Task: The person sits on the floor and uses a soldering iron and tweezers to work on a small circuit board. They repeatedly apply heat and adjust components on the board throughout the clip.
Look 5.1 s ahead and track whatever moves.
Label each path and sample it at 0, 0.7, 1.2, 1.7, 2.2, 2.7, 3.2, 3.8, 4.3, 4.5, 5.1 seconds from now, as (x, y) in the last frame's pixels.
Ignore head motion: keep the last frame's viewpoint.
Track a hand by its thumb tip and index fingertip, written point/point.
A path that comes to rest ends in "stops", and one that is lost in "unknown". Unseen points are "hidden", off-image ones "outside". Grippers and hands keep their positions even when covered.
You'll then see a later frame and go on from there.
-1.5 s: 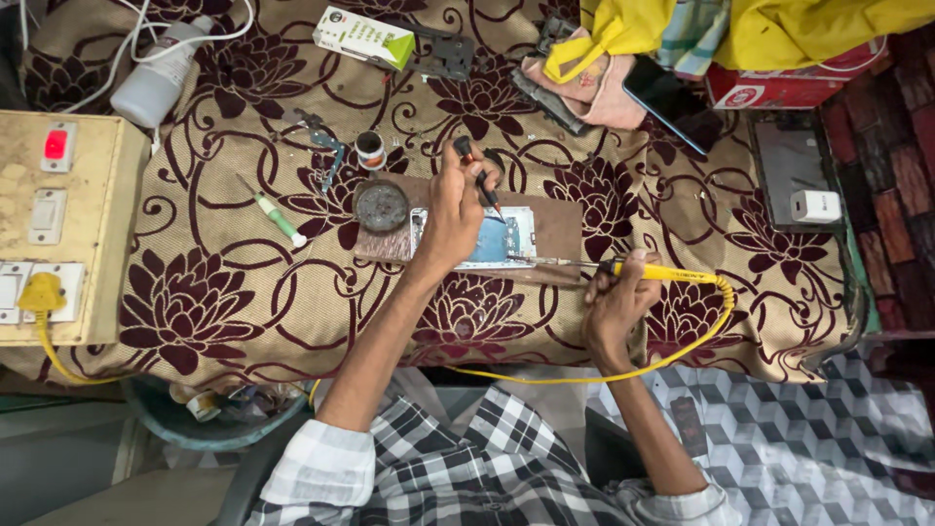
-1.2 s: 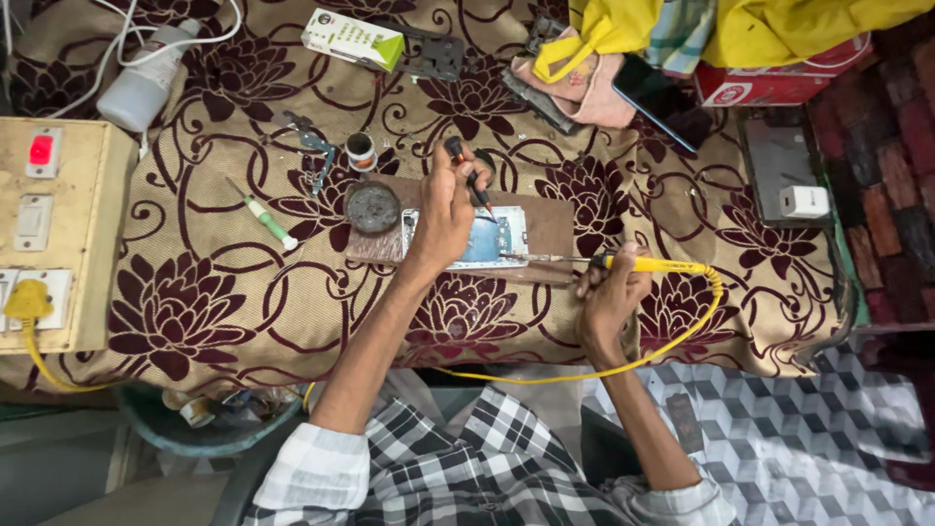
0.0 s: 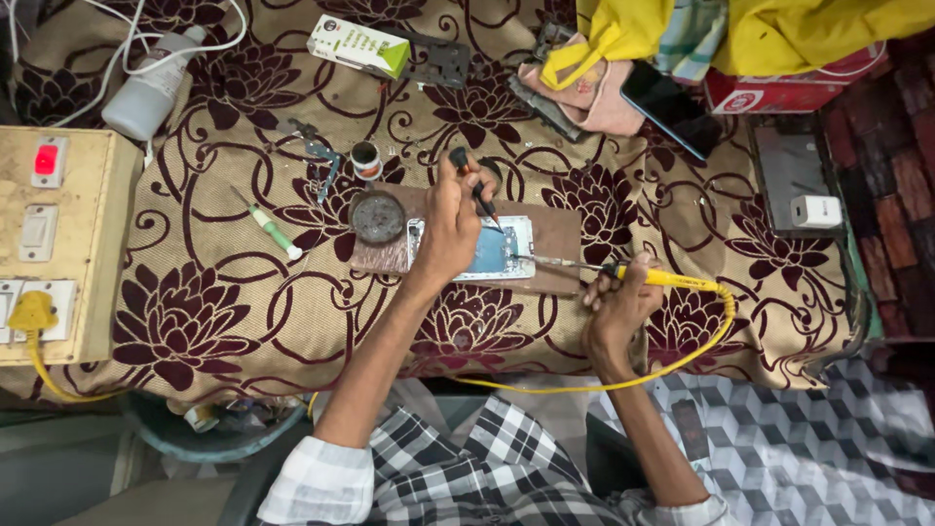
yellow soldering iron: (646, 276) (659, 277) (653, 279) (651, 287) (649, 282) (639, 276) (636, 276) (643, 246) (642, 222) (642, 252) (645, 271)
black and orange precision screwdriver: (476, 191) (448, 198) (439, 250) (476, 224) (478, 209) stops
left hand: (468, 177)/(479, 176) (428, 186)/(449, 192) (423, 242)/(437, 240) (469, 215)/(478, 215) (469, 193)/(478, 192) (468, 193)/(483, 197) (474, 196)/(479, 200) (474, 194)/(483, 197) (477, 190)/(483, 194) (475, 189)/(482, 191) (472, 186)/(477, 188)
right hand: (645, 259)/(627, 271) (658, 265)/(632, 262) (653, 267)/(632, 257) (656, 268)/(633, 268) (651, 268)/(628, 260) (633, 260)/(613, 269) (634, 257)/(619, 264) (633, 226)/(617, 246) (629, 201)/(611, 229) (627, 230)/(614, 251) (635, 250)/(626, 263)

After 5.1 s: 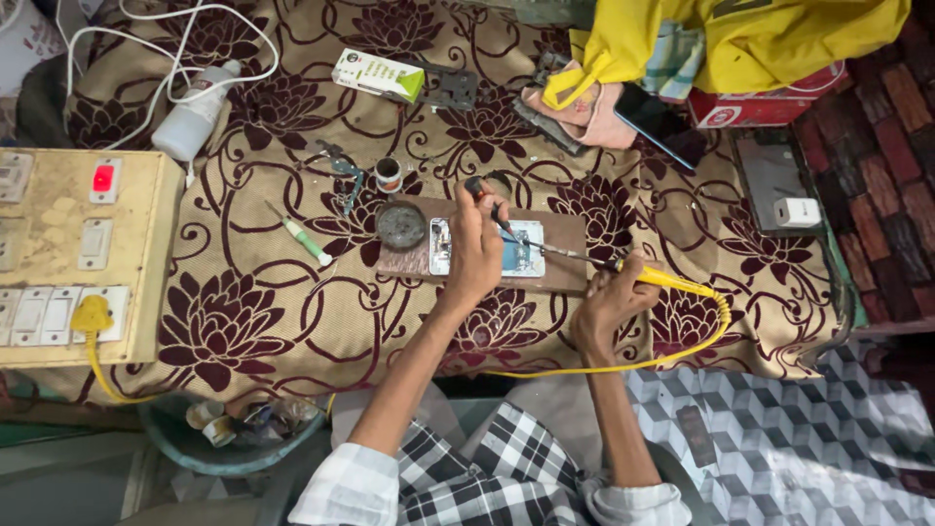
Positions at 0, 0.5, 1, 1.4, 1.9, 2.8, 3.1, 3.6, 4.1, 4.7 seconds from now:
yellow soldering iron: (646, 273) (644, 275) (643, 267) (644, 282) (640, 285) (627, 258) (631, 261) (613, 282) (642, 287) (633, 286)
left hand: (487, 194)/(491, 196) (484, 198)/(493, 199) (483, 196)/(489, 194) (488, 193)/(491, 192) (483, 194)/(490, 191) (477, 188)/(484, 187) (480, 190)/(485, 190) (477, 197)/(484, 195) (479, 191)/(483, 191) (468, 192)/(476, 192)
right hand: (635, 254)/(628, 267) (640, 254)/(625, 271) (638, 247)/(623, 273) (638, 264)/(630, 270) (638, 264)/(623, 282) (612, 232)/(607, 253) (614, 234)/(628, 238) (595, 251)/(598, 264) (624, 272)/(633, 266) (629, 269)/(615, 273)

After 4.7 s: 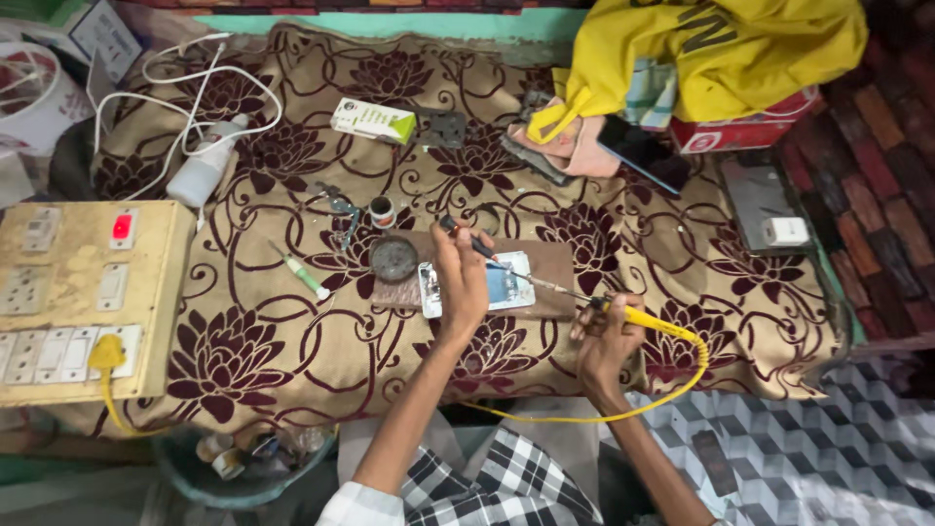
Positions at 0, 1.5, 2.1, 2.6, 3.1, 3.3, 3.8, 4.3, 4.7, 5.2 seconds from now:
yellow soldering iron: (630, 314) (632, 315) (630, 319) (613, 319) (609, 294) (610, 295) (597, 329) (661, 316) (653, 307) (646, 312)
right hand: (624, 298)/(612, 301) (623, 299)/(614, 310) (618, 300)/(612, 311) (588, 300)/(595, 310) (577, 280)/(590, 291) (579, 282)/(588, 291) (572, 311)/(571, 297) (646, 301)/(639, 299) (647, 291)/(626, 307) (634, 290)/(620, 309)

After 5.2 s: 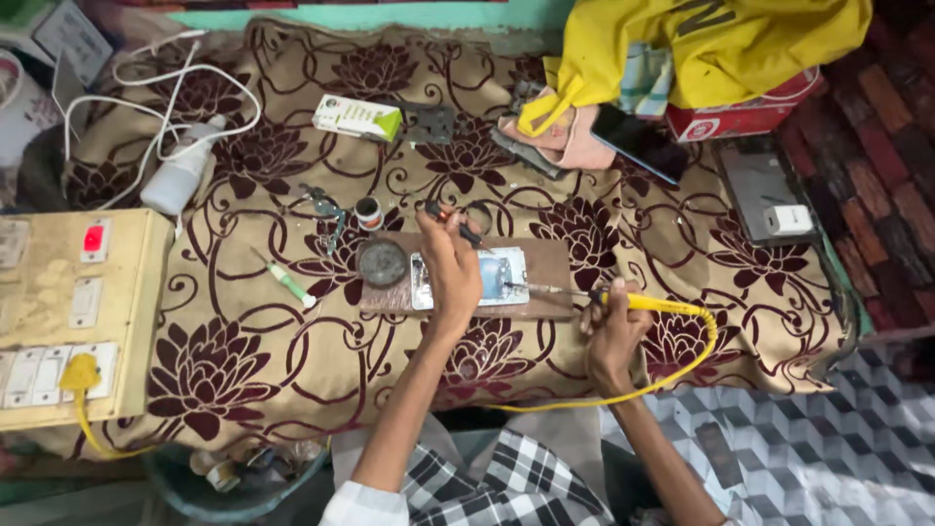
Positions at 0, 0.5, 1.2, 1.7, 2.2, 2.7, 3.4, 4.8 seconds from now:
black and orange precision screwdriver: (459, 228) (482, 230) (471, 227) stops
left hand: (453, 230)/(445, 209) (474, 210)/(479, 212) (463, 203)/(474, 211) (461, 203)/(473, 211) (468, 210)/(473, 212) (466, 211)/(471, 214) (460, 210)/(467, 210) (457, 206)/(465, 211)

